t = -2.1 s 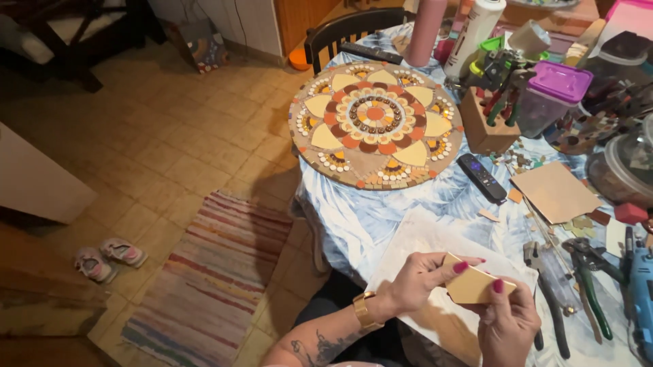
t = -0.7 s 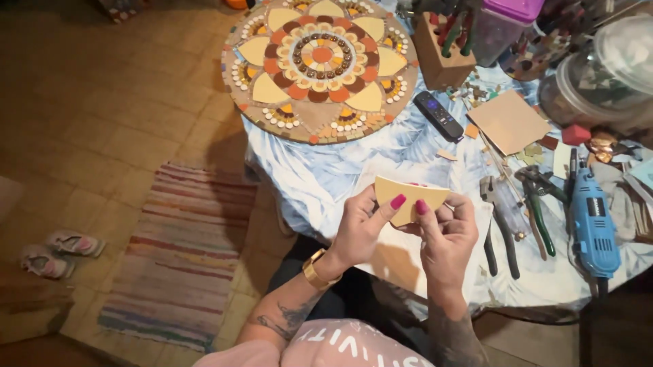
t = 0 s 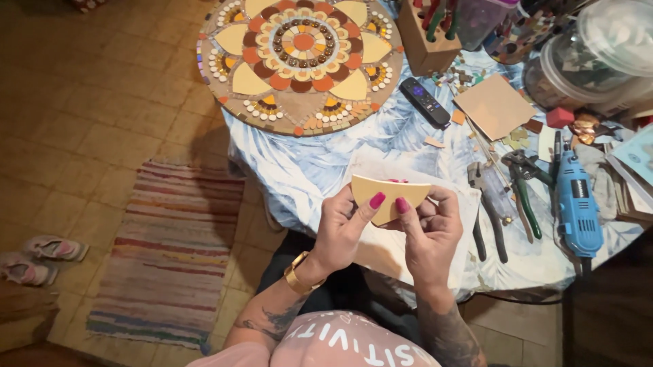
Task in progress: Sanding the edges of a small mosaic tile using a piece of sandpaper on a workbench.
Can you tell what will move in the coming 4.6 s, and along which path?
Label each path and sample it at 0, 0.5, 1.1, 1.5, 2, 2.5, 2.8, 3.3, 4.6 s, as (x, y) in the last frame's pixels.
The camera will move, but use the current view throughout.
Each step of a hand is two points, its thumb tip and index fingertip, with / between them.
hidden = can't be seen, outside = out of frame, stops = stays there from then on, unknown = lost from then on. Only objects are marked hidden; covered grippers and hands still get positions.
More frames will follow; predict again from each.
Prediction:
yellow petal-shaped tile: (389, 199) (387, 199) (386, 201) (385, 202) (384, 212) (388, 213) (392, 212) (434, 220) (491, 278)
worn grey sandpaper sheet: (406, 216) (406, 216) (406, 216) (406, 216) (406, 216) (406, 216) (406, 216) (406, 216) (420, 217)
left hand: (381, 195)/(386, 199) (381, 194)/(387, 199) (380, 196)/(387, 198) (380, 197)/(386, 202) (380, 202)/(388, 215) (382, 201)/(389, 216) (389, 197)/(396, 209) (419, 231)/(417, 209) (442, 300)/(461, 278)
right hand: (403, 201)/(419, 188) (400, 202)/(416, 190) (399, 205)/(414, 193) (399, 206)/(413, 196) (436, 199)/(401, 206) (446, 208)/(410, 204) (403, 222)/(412, 211) (441, 230)/(452, 220) (491, 283)/(506, 268)

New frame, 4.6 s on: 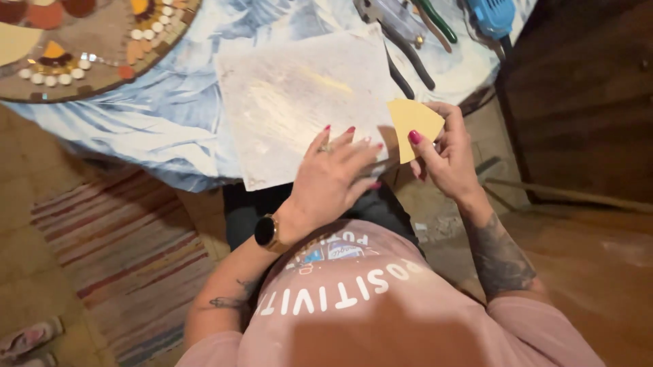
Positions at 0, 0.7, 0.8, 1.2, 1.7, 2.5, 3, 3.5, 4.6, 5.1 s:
yellow petal-shaped tile: (413, 126) (395, 121) (393, 120) (397, 140) (393, 132) (397, 132) (432, 149) (446, 140) (387, 139) (389, 157)
worn grey sandpaper sheet: (304, 106) (300, 110) (300, 110) (298, 111) (298, 112) (298, 111) (303, 110) (312, 121) (320, 97) (318, 100)
left hand: (373, 182)/(380, 149) (374, 153)/(382, 141) (375, 152)/(383, 140) (378, 154)/(382, 141) (378, 155)/(379, 142) (381, 155)/(381, 143) (380, 159)/(380, 144) (333, 204)/(348, 199) (363, 165)/(373, 151) (364, 162)/(370, 152)
right hand: (415, 132)/(424, 105) (394, 132)/(406, 104) (392, 132)/(403, 103) (399, 156)/(407, 128) (395, 148)/(403, 120) (396, 146)/(405, 120) (426, 157)/(446, 131) (442, 145)/(462, 121) (386, 147)/(398, 118) (390, 172)/(397, 146)

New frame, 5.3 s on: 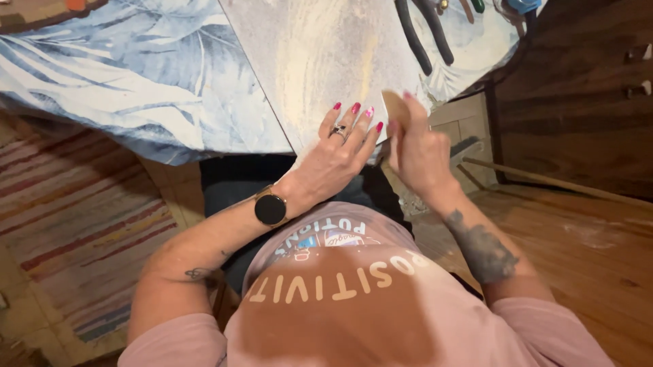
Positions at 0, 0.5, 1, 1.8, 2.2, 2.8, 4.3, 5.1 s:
yellow petal-shaped tile: (396, 110) (399, 129) (397, 125) (422, 132) (403, 109) (403, 109) (404, 137) (404, 131)
right hand: (393, 122)/(405, 92) (401, 150)/(412, 118) (400, 146)/(410, 114) (421, 135)/(436, 105) (398, 118)/(416, 87) (398, 120)/(411, 91) (404, 150)/(414, 122) (403, 147)/(415, 117)

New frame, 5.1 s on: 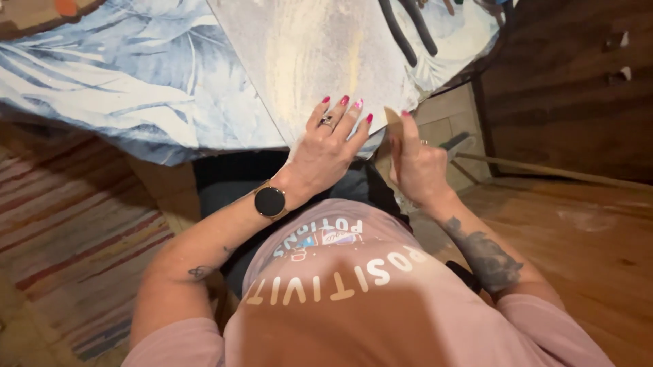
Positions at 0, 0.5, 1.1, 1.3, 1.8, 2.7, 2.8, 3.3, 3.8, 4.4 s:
yellow petal-shaped tile: (394, 123) (394, 122) (414, 141) (432, 147) (434, 148) (397, 116) (399, 123) (393, 115) (401, 114) (399, 115)
worn grey sandpaper sheet: (308, 51) (314, 50) (319, 50) (321, 48) (318, 48) (308, 48) stops
right hand: (395, 139)/(404, 108) (393, 134)/(403, 106) (412, 154)/(423, 127) (437, 151)/(446, 122) (443, 152)/(450, 123) (401, 133)/(403, 101) (403, 139)/(408, 106) (399, 132)/(402, 101) (399, 128)/(408, 97) (398, 129)/(407, 97)

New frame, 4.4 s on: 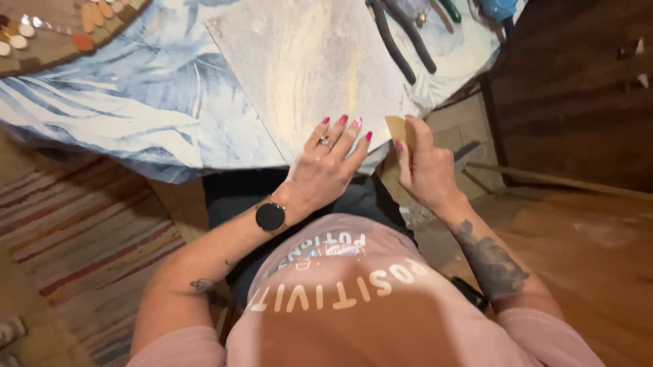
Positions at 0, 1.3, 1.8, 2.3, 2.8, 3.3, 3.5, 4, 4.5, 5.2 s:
yellow petal-shaped tile: (398, 131) (400, 142) (395, 134) (429, 153) (427, 161) (405, 136) (403, 133) (402, 132) (404, 134) (407, 137)
right hand: (398, 145)/(406, 114) (403, 159)/(409, 128) (400, 149)/(401, 117) (428, 155)/(437, 126) (425, 162)/(435, 132) (413, 155)/(410, 124) (414, 155)/(408, 124) (412, 154)/(410, 118) (413, 152)/(412, 120) (415, 159)/(416, 121)

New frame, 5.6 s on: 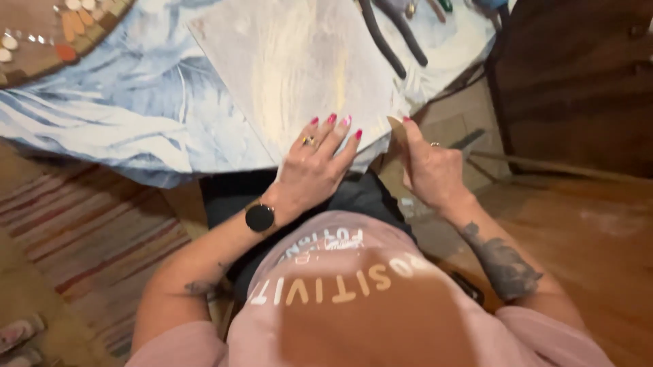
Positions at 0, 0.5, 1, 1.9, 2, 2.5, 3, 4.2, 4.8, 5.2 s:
yellow petal-shaped tile: (396, 129) (395, 128) (429, 146) (324, 92) (300, 87) (278, 105) (283, 115) (297, 137) (296, 133) (295, 120)
left hand: (357, 151)/(357, 133) (356, 150)/(358, 131) (353, 153)/(356, 134) (354, 122)/(345, 84) (306, 85)/(303, 50) (273, 99)/(288, 115) (299, 106)/(294, 106) (247, 110)/(289, 130) (238, 112)/(284, 126) (279, 107)/(280, 85)
right hand: (407, 154)/(404, 116) (405, 150)/(401, 114) (429, 149)/(440, 116) (338, 89)/(356, 79) (315, 89)/(337, 81) (294, 64)/(304, 79) (323, 80)/(322, 91) (309, 106)/(318, 124) (330, 86)/(310, 121) (311, 116)/(318, 113)

